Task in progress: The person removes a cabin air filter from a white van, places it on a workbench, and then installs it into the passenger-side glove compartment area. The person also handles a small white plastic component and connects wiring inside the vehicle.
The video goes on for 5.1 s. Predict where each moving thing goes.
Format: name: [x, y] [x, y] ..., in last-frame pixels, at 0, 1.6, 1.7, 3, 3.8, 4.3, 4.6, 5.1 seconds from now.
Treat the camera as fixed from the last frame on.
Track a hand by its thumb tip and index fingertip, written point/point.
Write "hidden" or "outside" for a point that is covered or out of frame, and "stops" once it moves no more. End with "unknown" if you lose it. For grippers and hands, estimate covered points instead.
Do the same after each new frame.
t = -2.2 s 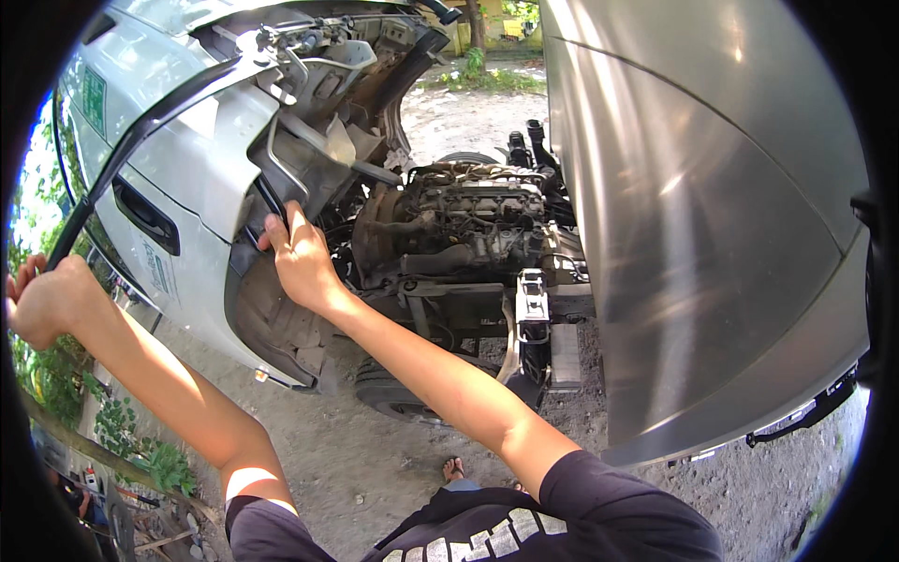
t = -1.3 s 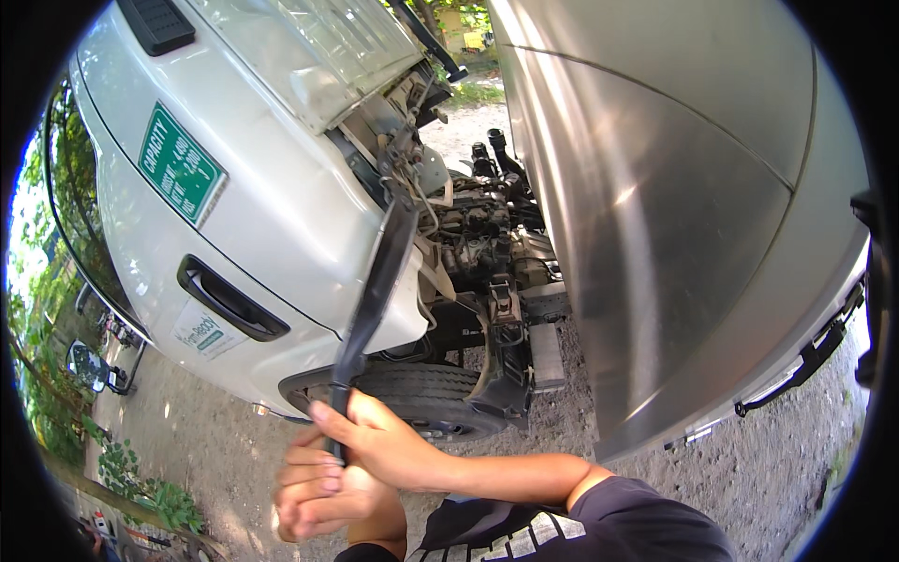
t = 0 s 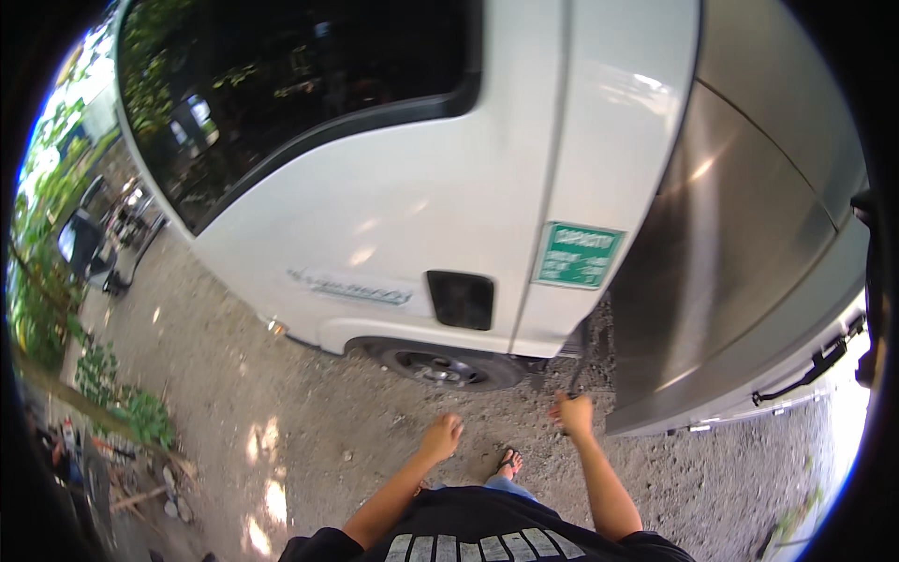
white truck cab: [407, 183] [378, 170] stops
left hand: [458, 432]/[453, 427] [461, 291]/[456, 298] [457, 290]/[453, 299] [450, 299]/[443, 299] [306, 561]/[305, 561] [234, 419]/[220, 401] [191, 420]/[178, 409] [165, 417]/[160, 412]
right hand: [557, 393]/[556, 407] [544, 382]/[548, 392] [542, 382]/[546, 391] [524, 401]/[539, 397] [366, 430]/[374, 439] [207, 422]/[205, 441] [188, 421]/[189, 435] [216, 389]/[224, 389]

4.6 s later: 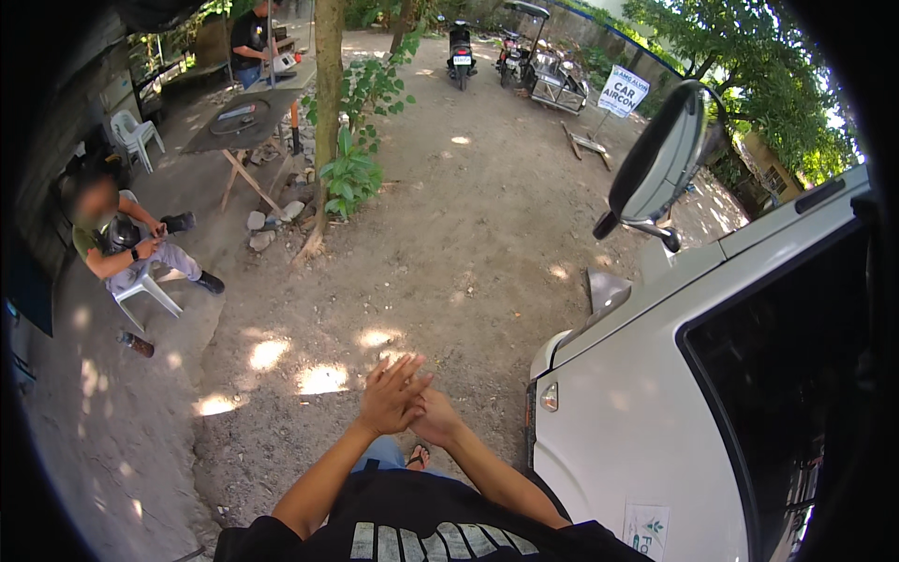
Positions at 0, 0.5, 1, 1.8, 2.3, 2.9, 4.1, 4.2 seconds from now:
left hand: [427, 408]/[430, 371] [380, 270]/[381, 255] [417, 239]/[413, 240] [485, 189]/[483, 188] [578, 190]/[575, 192] [592, 192]/[590, 193] [661, 188]/[660, 190] [661, 188]/[660, 190]
right hand: [415, 382]/[391, 376] [442, 322]/[444, 327] [498, 353]/[494, 360] [562, 280]/[557, 281] [589, 266]/[586, 269] [644, 252]/[642, 254] [692, 246]/[690, 249] [691, 246]/[690, 250]

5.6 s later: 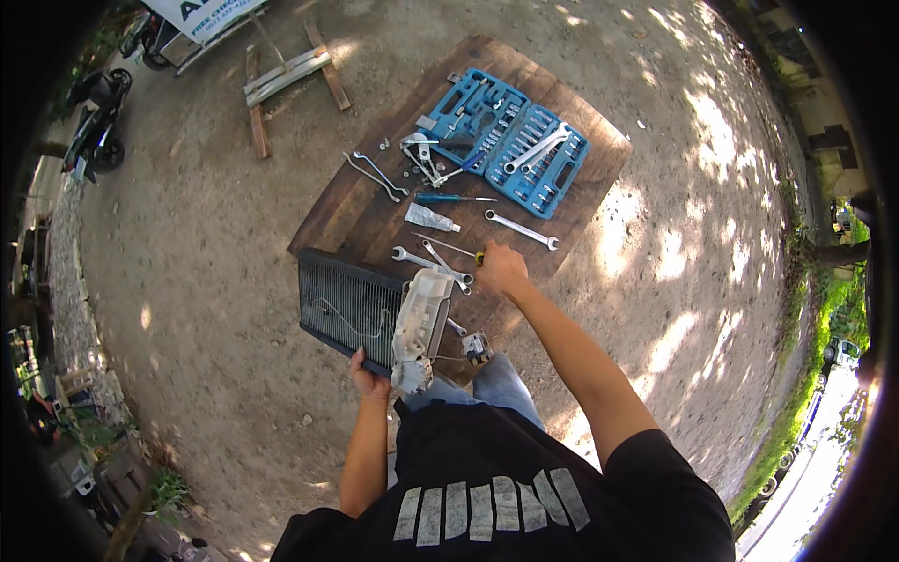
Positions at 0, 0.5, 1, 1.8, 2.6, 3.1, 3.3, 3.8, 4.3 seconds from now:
finned evaporator core with white plastic end: [371, 315] [339, 342] [409, 299] [662, 365] [721, 426] [713, 478] [711, 491] [696, 532] [680, 552]
yellow and black screwdriver: [473, 256] [447, 239] [592, 375] [648, 478] [611, 511] [636, 536] [641, 551] outside outside
silver squeeze tube: [431, 218] [438, 218] [582, 360] [642, 456] [603, 500] [629, 528] [636, 544] outside outside
left hand: [361, 350]/[371, 334] [337, 375]/[344, 356] [367, 332]/[378, 313] [635, 354]/[629, 344] [717, 407]/[708, 409] [716, 461]/[707, 463] [713, 476]/[705, 477] [700, 517]/[693, 519] [686, 539]/[678, 541]
right hand: [484, 268]/[486, 254] [455, 248]/[448, 238] [570, 381]/[583, 376] [637, 463]/[635, 458] [608, 496]/[603, 495] [631, 529]/[629, 528] [637, 546]/[635, 545] outside outside

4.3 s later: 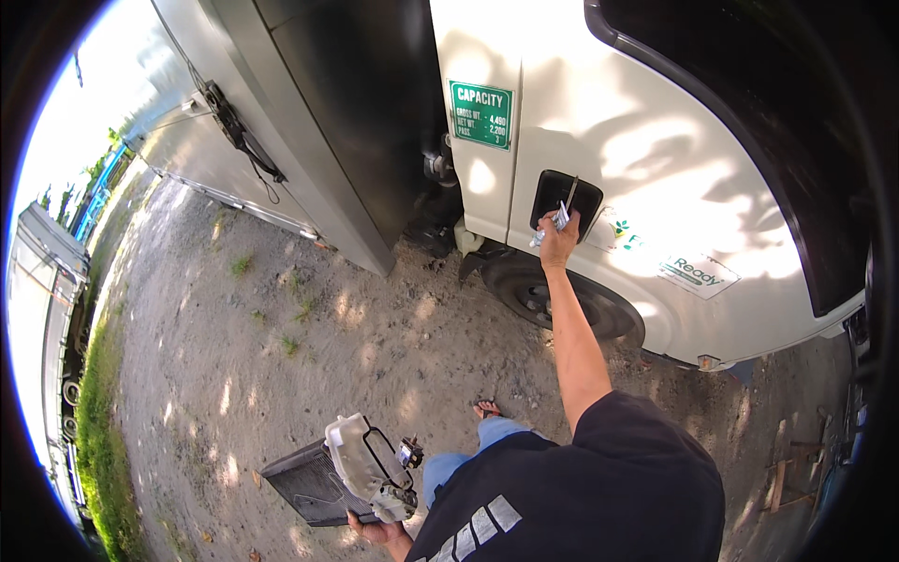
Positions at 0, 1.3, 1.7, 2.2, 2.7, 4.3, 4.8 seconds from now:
finned evaporator core with white plastic end: [337, 479] [425, 353] [561, 352] [658, 345] [702, 294] [682, 257] [691, 250]
yellow and black screwdriver: [566, 211] hidden outside outside hidden [667, 440] [697, 361]
silver squeeze tube: [551, 226] hidden hidden hidden hidden [662, 431] [714, 340]
white truck door with grey inner panel: [688, 197] [761, 531] [764, 533] [769, 521] [790, 461] stops
left hand: [346, 514]/[350, 488] [393, 368]/[418, 367] [522, 362]/[539, 360] [636, 330]/[641, 336] [690, 279]/[691, 285] [670, 252]/[660, 248] [702, 351]/[723, 345]
right hand: [547, 217]/[554, 215] outside outside outside [593, 550]/[584, 552] [671, 421]/[662, 429] [709, 343]/[703, 339]

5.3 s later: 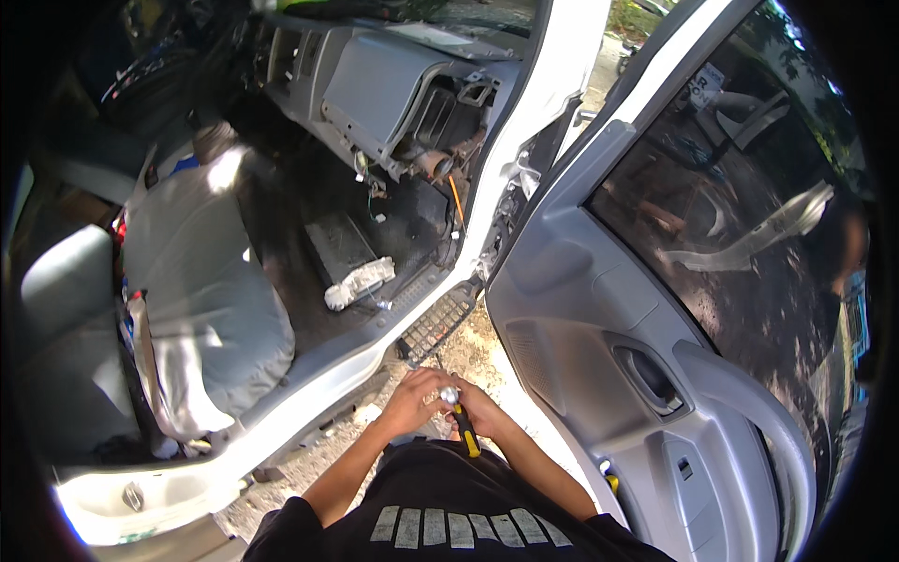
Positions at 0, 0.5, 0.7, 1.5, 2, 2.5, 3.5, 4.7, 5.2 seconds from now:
yellow and black screwdriver: [461, 417] [477, 411] [476, 376] [423, 224] [413, 203] [415, 230] [383, 238] stops
silver squeeze tube: [447, 396] [402, 398] [414, 385] [425, 258] [388, 204] [399, 192] [396, 197] [403, 202] [403, 202]
left hand: [443, 403]/[449, 386] [416, 392]/[406, 394] [429, 384]/[414, 382] [434, 265]/[422, 258] [397, 212]/[386, 206] [401, 200]/[393, 196] [400, 200]/[394, 201] [392, 200]/[396, 206] [391, 201]/[398, 206]
right hand: [455, 375]/[439, 395] [465, 402]/[463, 403] [463, 373]/[465, 367] [426, 236]/[430, 219] [415, 211]/[419, 196] [414, 202]/[417, 197] [399, 189]/[406, 189] stops

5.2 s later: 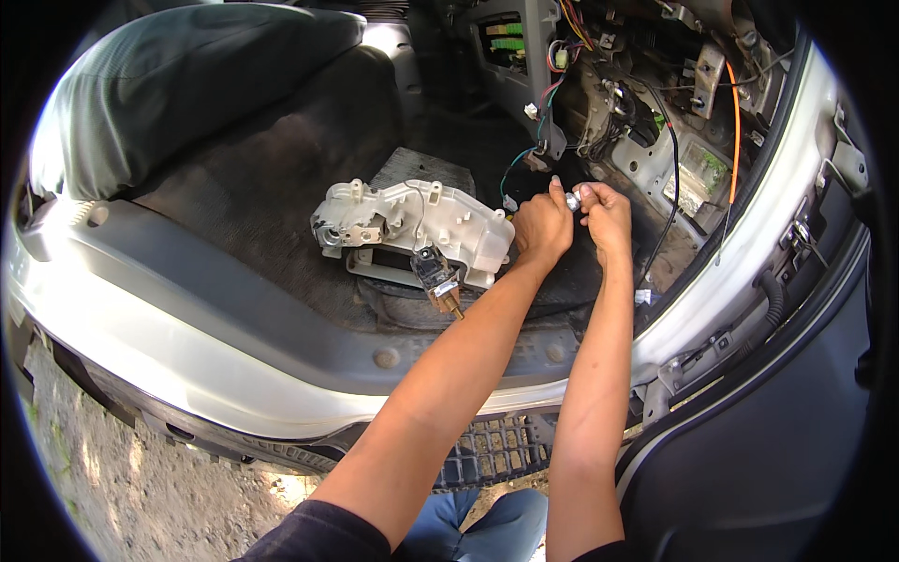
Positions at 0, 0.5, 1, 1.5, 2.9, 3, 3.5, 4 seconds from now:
silver squeeze tube: [570, 202] [571, 201] [569, 198] [555, 179] [570, 184] stops
left hand: [557, 179]/[554, 211] [558, 178]/[557, 210] [554, 176]/[556, 209] [557, 181]/[546, 188] [572, 200]/[561, 188] [571, 201]/[560, 189] [567, 204]/[559, 193] [564, 204]/[556, 194]
right hand: [579, 181]/[575, 191] [580, 179]/[580, 176] [581, 182]/[579, 178] [581, 203]/[581, 198] [574, 180]/[583, 162] stops

